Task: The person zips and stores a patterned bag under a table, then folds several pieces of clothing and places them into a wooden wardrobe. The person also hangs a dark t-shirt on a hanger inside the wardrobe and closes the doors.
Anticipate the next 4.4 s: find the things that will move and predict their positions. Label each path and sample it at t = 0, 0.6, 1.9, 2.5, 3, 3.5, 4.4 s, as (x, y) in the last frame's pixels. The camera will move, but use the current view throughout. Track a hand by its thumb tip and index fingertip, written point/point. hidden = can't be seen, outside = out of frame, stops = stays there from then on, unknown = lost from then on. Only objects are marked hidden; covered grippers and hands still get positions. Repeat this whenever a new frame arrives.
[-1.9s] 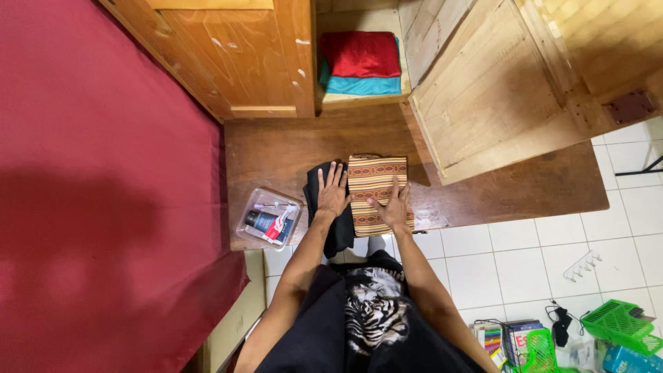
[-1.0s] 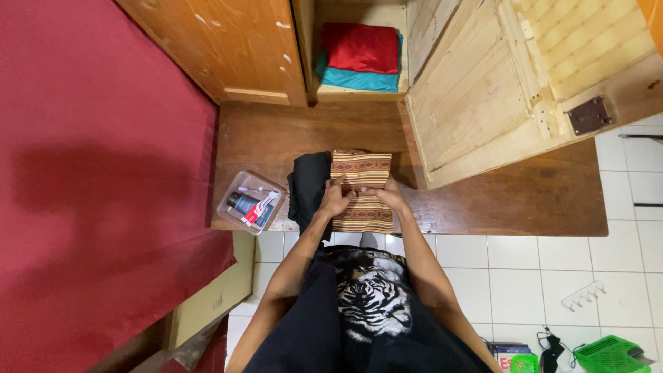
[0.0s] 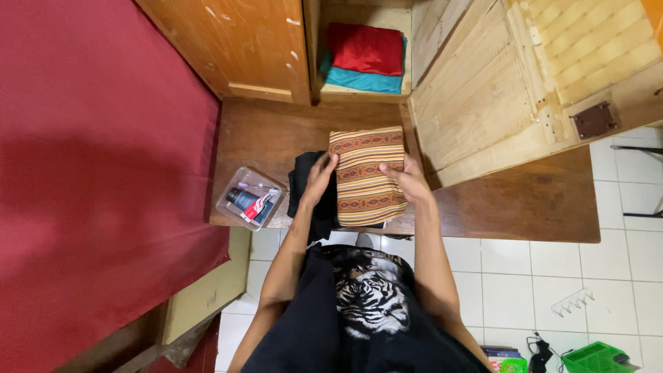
striped patterned bag: (368, 176) (360, 184) (347, 173) (364, 43) (359, 45) (366, 55) (366, 55)
black shorts with white trim: (363, 227) (363, 227) (363, 227) (363, 227) (363, 227) (363, 227) (366, 196)
left hand: (337, 156)/(333, 148) (360, 176)/(356, 165) (320, 176)/(316, 162) (333, 61)/(324, 37) (338, 82)/(345, 58) (333, 142)/(330, 129) (343, 202)/(347, 179)
right hand: (380, 168)/(380, 155) (383, 187)/(382, 172) (374, 192)/(377, 181) (382, 63)/(390, 47) (367, 91)/(363, 57) (341, 147)/(351, 123) (368, 196)/(388, 182)

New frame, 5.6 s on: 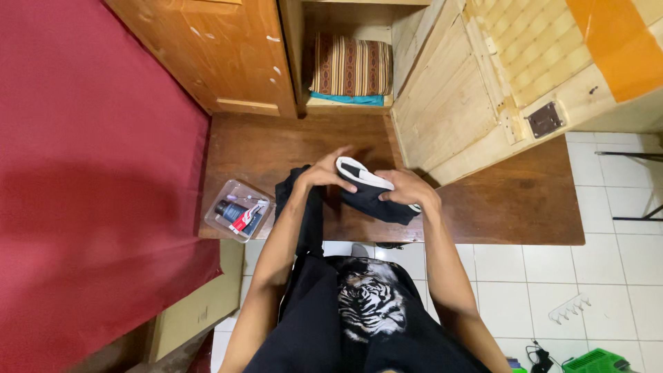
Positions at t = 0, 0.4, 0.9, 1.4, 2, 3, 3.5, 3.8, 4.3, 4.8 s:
black shorts with white trim: (377, 195) (376, 212) (371, 201) (361, 197) (360, 187) (365, 187) (348, 186) (342, 173) (354, 62) (349, 63)
left hand: (353, 190)/(353, 149) (354, 196)/(364, 183) (353, 175)/(359, 172) (331, 188)/(339, 175) (332, 189)/(323, 170) (341, 175)/(344, 187) (326, 190)/(325, 173) (318, 178)/(315, 158) (332, 72)/(316, 50) (331, 101)/(325, 69)
right hand: (383, 201)/(377, 183) (415, 189)/(398, 179) (418, 209)/(400, 191) (392, 187)/(385, 181) (373, 189)/(376, 182) (375, 195)/(375, 182) (369, 194)/(369, 181) (363, 180)/(363, 166) (366, 67)/(386, 49) (356, 97)/(367, 72)

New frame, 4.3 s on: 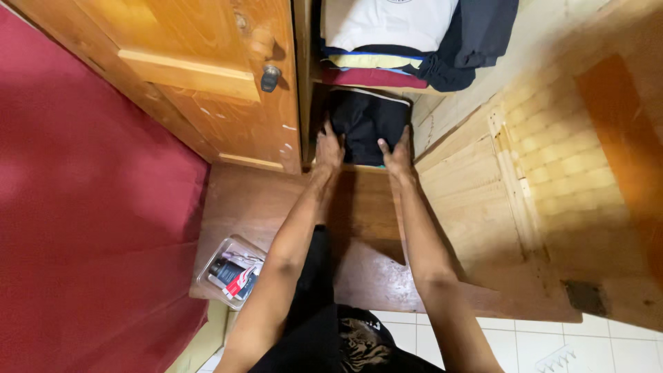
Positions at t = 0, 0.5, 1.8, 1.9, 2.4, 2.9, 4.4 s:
black shorts with white trim: (368, 126) (362, 126) (377, 138) stops
black pants: (317, 264) (317, 264) (325, 280) (333, 279) (358, 282) (360, 282) (369, 274)
left hand: (345, 142)/(331, 119) (343, 169)/(339, 138) (333, 276)/(336, 265) (342, 276)/(340, 262) (376, 281)/(373, 268) (385, 283)/(383, 269) (423, 289)/(407, 267)
right hand: (381, 140)/(402, 123) (369, 166)/(381, 142) (354, 268)/(360, 265) (367, 269)/(380, 265) (393, 284)/(413, 266) (401, 287)/(427, 271) (481, 253)/(493, 263)

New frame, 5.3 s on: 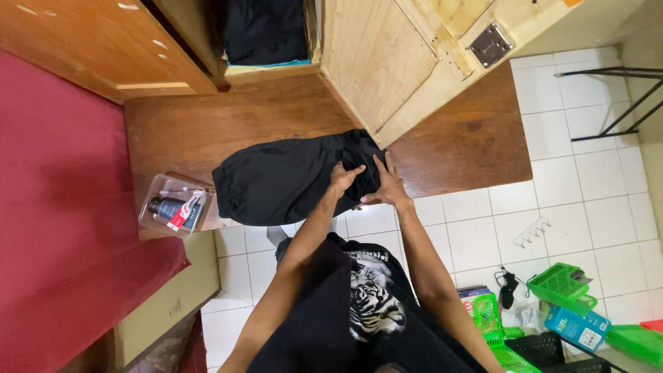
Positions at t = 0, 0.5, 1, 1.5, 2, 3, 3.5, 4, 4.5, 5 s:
black pants: (298, 178) (303, 174) (285, 177) (290, 172) (291, 174) (261, 178) (265, 178) (254, 138) (258, 125) outside
left hand: (364, 167)/(351, 162) (344, 165)/(341, 165) (235, 184)/(226, 178) (278, 190)/(262, 167) (294, 184)/(282, 164) (248, 177)/(222, 159) (253, 171)/(240, 170) (220, 139)/(233, 129) (220, 128)/(231, 114) (231, 19)/(233, 27)
right hand: (364, 203)/(376, 158) (361, 190)/(391, 156) (287, 206)/(291, 171) (330, 166)/(338, 154) (335, 162)/(338, 150) (269, 197)/(261, 168) (277, 168)/(297, 159) (324, 148)/(292, 137) (270, 131)/(278, 116) (275, 12)/outside

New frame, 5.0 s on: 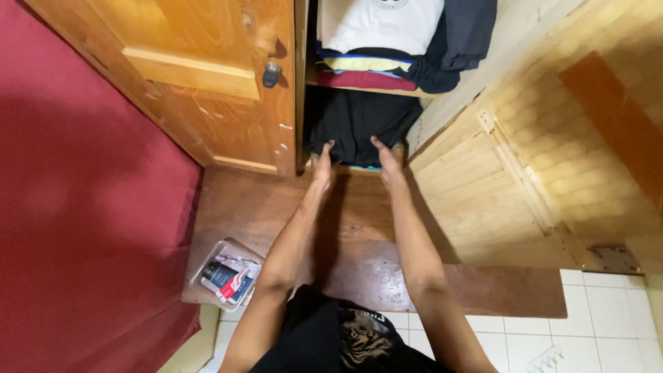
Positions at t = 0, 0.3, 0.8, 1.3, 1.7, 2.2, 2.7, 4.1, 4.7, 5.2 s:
black pants: (363, 126) (359, 123) (355, 120) (353, 125) (350, 126) (350, 126) (346, 131) stops
dark gray t-shirt: (469, 33) (469, 33) (469, 33) (469, 33) (469, 33) (469, 33) (469, 33) outside (469, 11) (380, 153)
left hand: (333, 141)/(327, 143) (339, 144)/(330, 150) (350, 130)/(350, 108) (348, 124)/(340, 98) (342, 133)/(335, 109) (341, 137)/(337, 115) (346, 159)/(342, 145) (485, 28)/(453, 25) (447, 79)/(455, 54) (347, 199)/(343, 173)
right hand: (371, 143)/(388, 130) (365, 142)/(392, 119) (346, 139)/(356, 116) (348, 141)/(366, 113) (347, 139)/(356, 114) (346, 137)/(351, 120) (351, 155)/(342, 149) (457, 41)/(486, 28) (476, 89)/(488, 65) (363, 169)/(371, 150)

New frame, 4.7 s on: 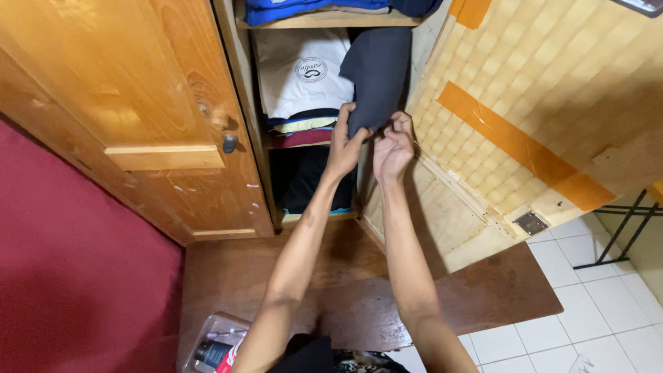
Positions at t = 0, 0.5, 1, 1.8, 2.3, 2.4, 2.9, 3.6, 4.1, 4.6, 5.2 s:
dark gray t-shirt: (375, 78) (338, 201) (280, 288) (316, 265) (333, 255) (333, 268) (313, 296) (325, 292) (325, 298) (315, 298) (315, 298)
clear plastic toiletry box: (217, 346) (217, 346) (217, 346) (217, 346) (217, 346) (217, 346) (217, 346) (217, 346) (217, 346) (217, 346) (235, 355)
orange wooden wardrobe door with knob: (150, 130) (150, 130) (150, 130) (150, 130) (150, 130) (150, 130) (150, 130) (150, 130) (193, 209) (134, 257) (86, 291)
left hand: (365, 129)/(364, 111) (314, 242)/(307, 220) (247, 270)/(258, 259) (295, 278)/(295, 258) (249, 254)/(248, 257) (244, 264)/(247, 264) (269, 275)/(265, 258) (280, 305)/(273, 298) (279, 295)/(270, 286) (234, 322)/(221, 310) (189, 361)/(163, 356)
right hand: (390, 131)/(393, 113) (322, 213)/(327, 196) (286, 286)/(292, 265) (331, 223)/(319, 229) (431, 224)/(414, 218) (433, 238)/(417, 231) (367, 283)/(375, 273) (284, 298)/(282, 296) (242, 250)/(252, 236) (182, 336)/(195, 317) (238, 341)/(242, 336)

